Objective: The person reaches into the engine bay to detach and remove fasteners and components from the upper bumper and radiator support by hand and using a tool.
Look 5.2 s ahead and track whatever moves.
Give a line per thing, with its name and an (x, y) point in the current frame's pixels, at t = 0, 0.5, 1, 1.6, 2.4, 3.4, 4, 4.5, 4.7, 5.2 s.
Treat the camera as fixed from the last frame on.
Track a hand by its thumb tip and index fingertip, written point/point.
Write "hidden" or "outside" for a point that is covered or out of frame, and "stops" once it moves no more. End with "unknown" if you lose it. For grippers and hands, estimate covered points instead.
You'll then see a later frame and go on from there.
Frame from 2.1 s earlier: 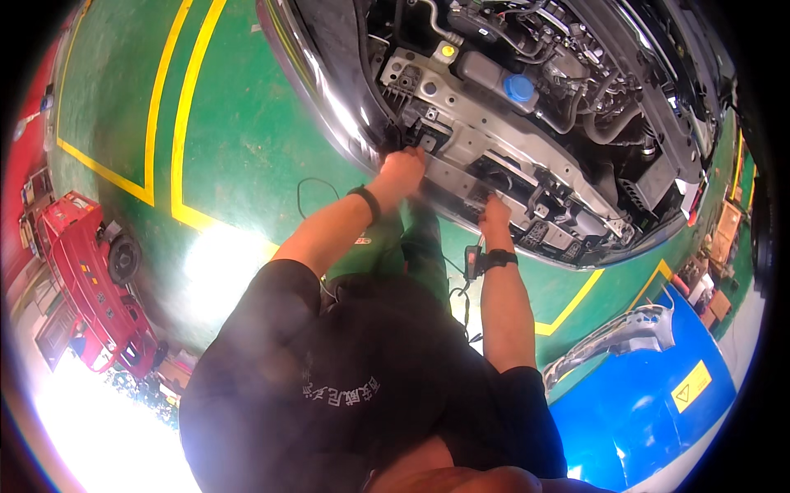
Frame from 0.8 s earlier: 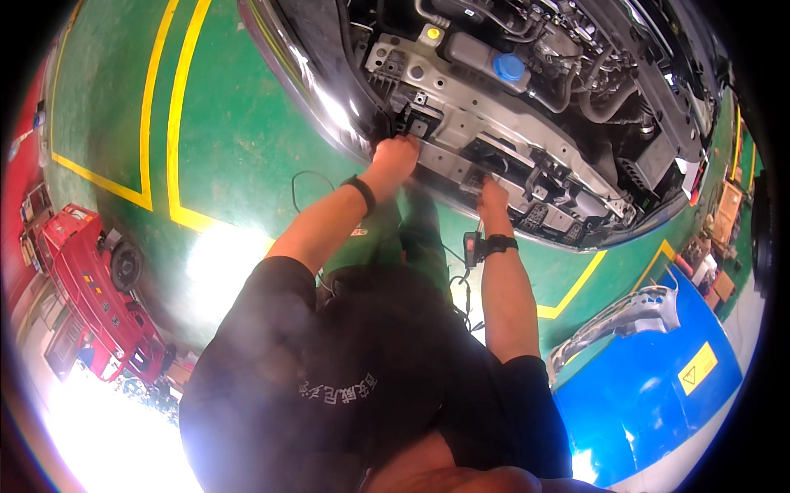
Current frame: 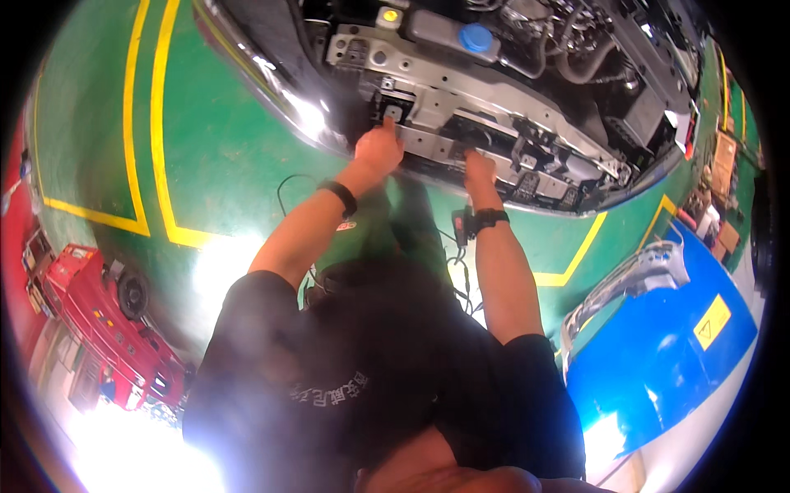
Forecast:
ratchet wrench with socket: (473, 155) (490, 222) (522, 220) (528, 205) (529, 176) (526, 178) (526, 177) (526, 209) (526, 179) (525, 171)
left hand: (396, 139)/(388, 132) (461, 166)/(455, 154) (456, 153)/(452, 149) (455, 154)/(443, 150) (459, 156)/(448, 156) (457, 158)/(452, 148) (460, 157)/(455, 149) (463, 155)/(456, 150) (463, 159)/(455, 152) (461, 158)/(451, 162)
right hand: (467, 152)/(472, 162) (509, 193)/(504, 197) (529, 195)/(530, 199) (529, 179)/(536, 180) (527, 179)/(532, 174) (523, 179)/(531, 185) (524, 176)/(535, 170) (528, 172)/(530, 175) (524, 172)/(530, 173) (523, 176)/(527, 171)

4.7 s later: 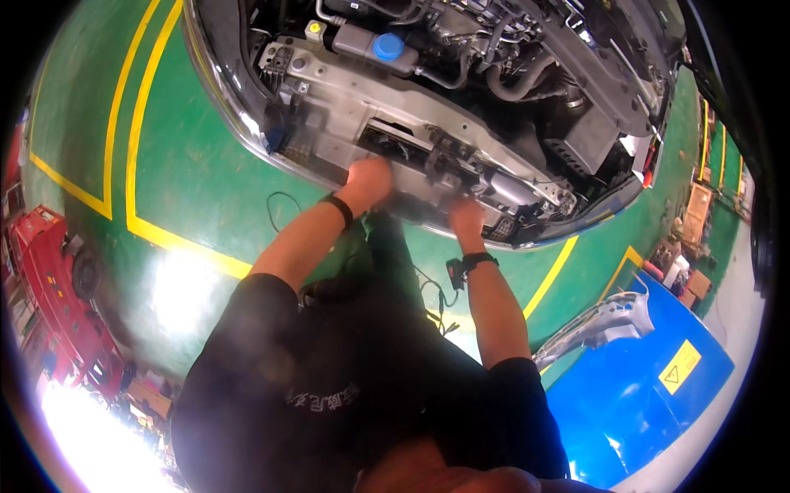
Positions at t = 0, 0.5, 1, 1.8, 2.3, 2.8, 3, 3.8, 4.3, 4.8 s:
ratchet wrench with socket: (459, 207) (456, 198) (457, 196) (466, 211) (463, 227) (465, 201) stops

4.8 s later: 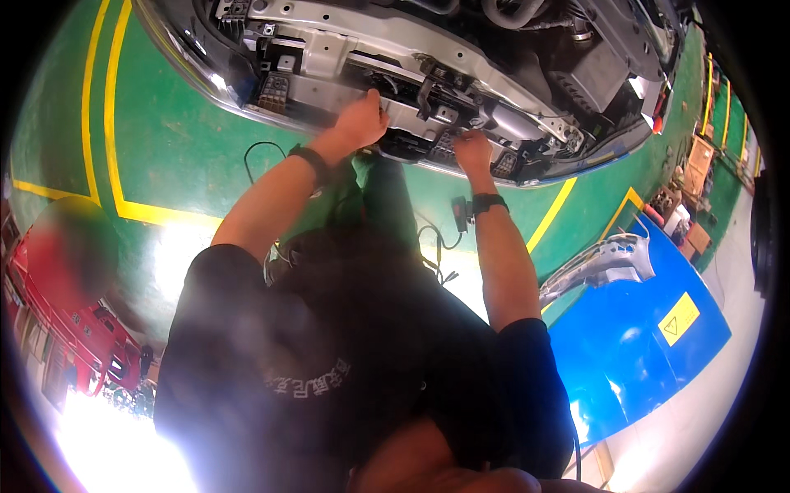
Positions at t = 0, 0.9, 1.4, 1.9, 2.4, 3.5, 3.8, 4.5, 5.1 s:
ratchet wrench with socket: (464, 137) (454, 137) (455, 143) (462, 156) (461, 153) (466, 153) (460, 153) (454, 160) (469, 149)
left hand: (382, 108)/(375, 102) (379, 132)/(389, 135) (443, 147)/(454, 136) (452, 147)/(455, 142) (456, 149)/(455, 144) (457, 147)/(455, 143) (456, 148)/(455, 147) (455, 148)/(455, 142) (432, 145)/(435, 132)
right hand: (459, 135)/(465, 135) (459, 140)/(466, 139) (457, 151)/(472, 137) (452, 157)/(470, 151) (459, 161)/(469, 154) (467, 157)/(471, 148) (459, 155)/(469, 146) (455, 152)/(452, 153) (462, 142)/(469, 144)

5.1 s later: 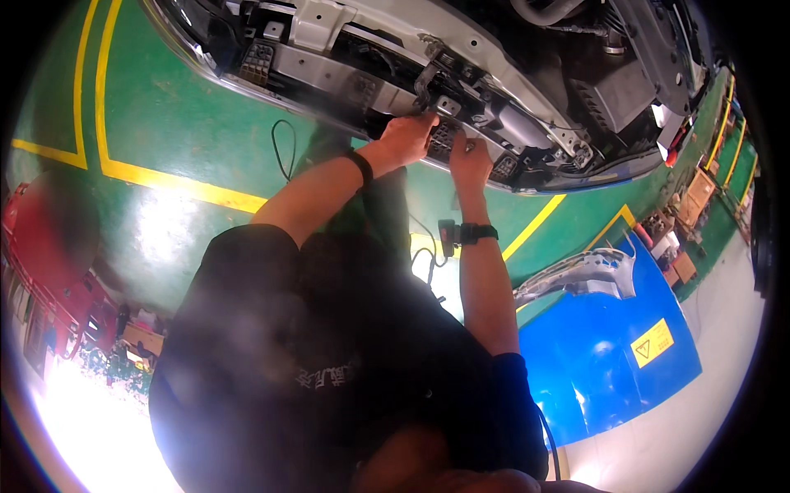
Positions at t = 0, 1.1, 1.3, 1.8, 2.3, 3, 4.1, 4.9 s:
ratchet wrench with socket: (468, 147) (463, 166) (462, 165) (464, 174) (461, 176) (487, 207) (506, 165) (510, 163)
left hand: (429, 137)/(433, 122) (448, 138)/(458, 127) (448, 139)/(458, 129) (448, 137)/(461, 128) (449, 137)/(459, 129) (447, 135)/(450, 125) (441, 133)/(440, 128) (437, 134)/(436, 128)
right hand: (461, 138)/(469, 141) (465, 136)/(470, 141) (459, 134)/(470, 136) (470, 136)/(475, 139) (463, 142)/(468, 141) (502, 183)/(507, 185) (505, 162)/(511, 165) (508, 162)/(512, 161)

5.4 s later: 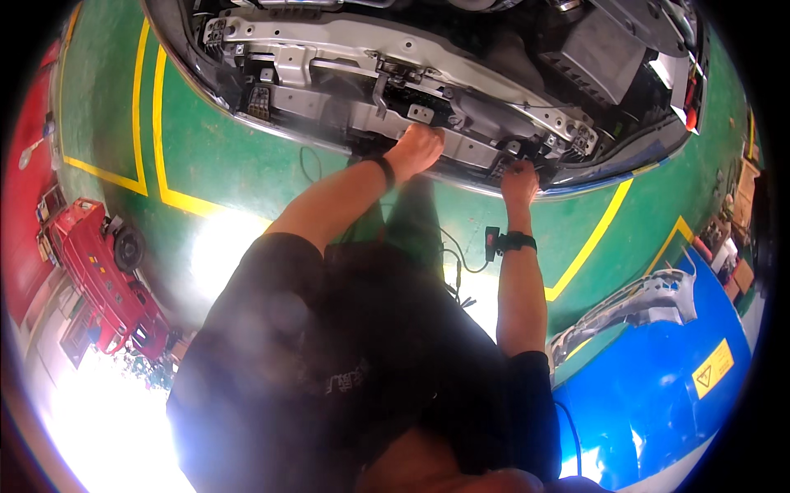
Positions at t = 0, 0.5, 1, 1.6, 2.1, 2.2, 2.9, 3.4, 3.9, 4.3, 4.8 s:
left hand: (432, 145)/(427, 142) (433, 149)/(431, 140) (433, 147)/(426, 144) (433, 145)/(427, 142) (436, 143)/(426, 136) (437, 142)/(428, 133) (451, 154)/(452, 160) (447, 175)/(449, 175) (400, 175)/(405, 176) (357, 165)/(362, 165) (276, 185)/(281, 185)

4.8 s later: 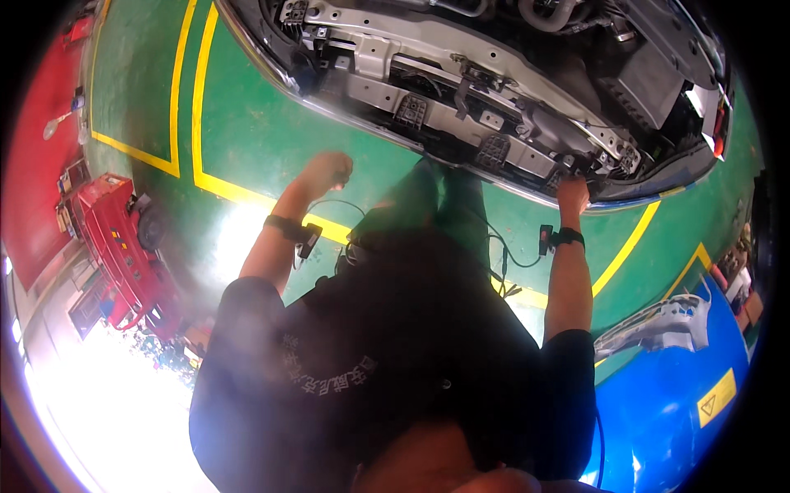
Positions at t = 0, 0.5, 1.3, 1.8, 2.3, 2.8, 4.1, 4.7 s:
ratchet wrench with socket: (570, 176) (571, 176) (587, 222) (615, 254) (629, 311) (605, 365) (586, 374) (587, 369)
left hand: (340, 174)/(346, 174) (404, 164)/(404, 176) (548, 179)/(548, 171) (549, 175)/(542, 169) (551, 176)/(549, 172) (548, 173)/(545, 171) (539, 163)/(537, 158) (543, 162)/(542, 157)
right hand: (570, 174)/(573, 180) (564, 178)/(567, 178) (586, 220)/(590, 217) (617, 244)/(621, 241) (637, 300)/(640, 299) (627, 367)/(628, 365) (607, 382)/(607, 381) (608, 378)/(610, 372)

